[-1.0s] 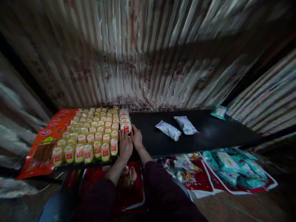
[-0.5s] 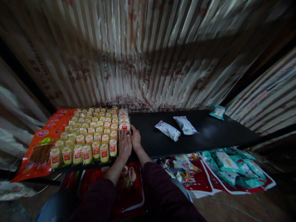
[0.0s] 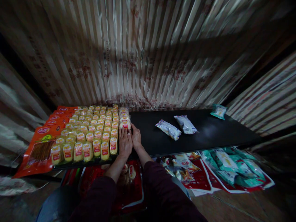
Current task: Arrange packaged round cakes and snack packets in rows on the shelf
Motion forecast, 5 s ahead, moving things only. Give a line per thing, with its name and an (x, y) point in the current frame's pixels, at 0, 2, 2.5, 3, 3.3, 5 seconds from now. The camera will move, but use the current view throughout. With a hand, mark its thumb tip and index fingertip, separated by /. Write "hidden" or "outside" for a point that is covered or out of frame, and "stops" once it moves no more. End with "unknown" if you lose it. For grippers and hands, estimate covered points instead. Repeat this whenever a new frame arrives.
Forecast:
round white cake in clear wrapper with red label: hidden hidden hidden (120, 171) (122, 173) (126, 189)

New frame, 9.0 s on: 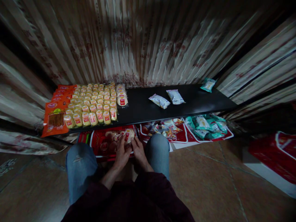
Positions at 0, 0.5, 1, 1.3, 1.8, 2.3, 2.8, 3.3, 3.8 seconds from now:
round white cake in clear wrapper with red label: (129, 136) (129, 131) (129, 122) (129, 119) (128, 114) (126, 110) (125, 109) stops
left hand: (131, 147)/(128, 136) (129, 142)/(128, 134) (129, 133)/(128, 126) (128, 129)/(128, 121) (130, 124)/(130, 116) (128, 120)/(128, 111) (128, 119)/(128, 111) stops
right hand: (131, 138)/(129, 135) (135, 132)/(135, 129) (135, 123)/(134, 121) (133, 120)/(134, 118) (132, 115)/(133, 112) (131, 110)/(131, 108) (129, 108)/(129, 106) stops

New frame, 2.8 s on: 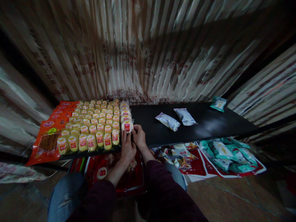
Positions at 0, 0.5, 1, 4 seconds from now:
left hand: (131, 143)/(131, 132) (131, 142)/(131, 131) (130, 142)/(131, 130) (117, 174)/(116, 172)

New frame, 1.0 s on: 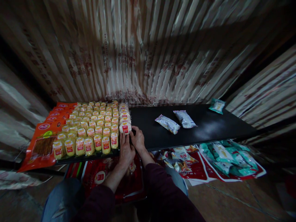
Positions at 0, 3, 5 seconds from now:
left hand: (130, 146)/(130, 133) (116, 179)/(115, 176) (115, 182)/(115, 180)

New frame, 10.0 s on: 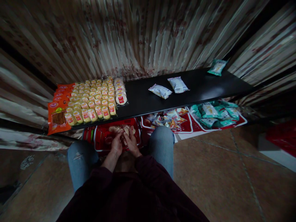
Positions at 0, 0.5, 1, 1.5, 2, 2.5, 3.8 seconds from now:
round white cake in clear wrapper with red label: (124, 134) (127, 133) (129, 122) (128, 109) (126, 103) (125, 102) (123, 103)
left hand: (122, 134)/(123, 131) (126, 135)/(124, 131) (124, 126)/(122, 122) (121, 116)/(122, 110) (122, 112)/(123, 106) (125, 111)/(123, 104) (125, 110)/(126, 105)
right hand: (125, 133)/(126, 128) (132, 131)/(132, 127) (132, 126)/(134, 119) (132, 113)/(133, 106) (129, 109)/(130, 101) (128, 107)/(129, 100) (128, 109)/(126, 101)

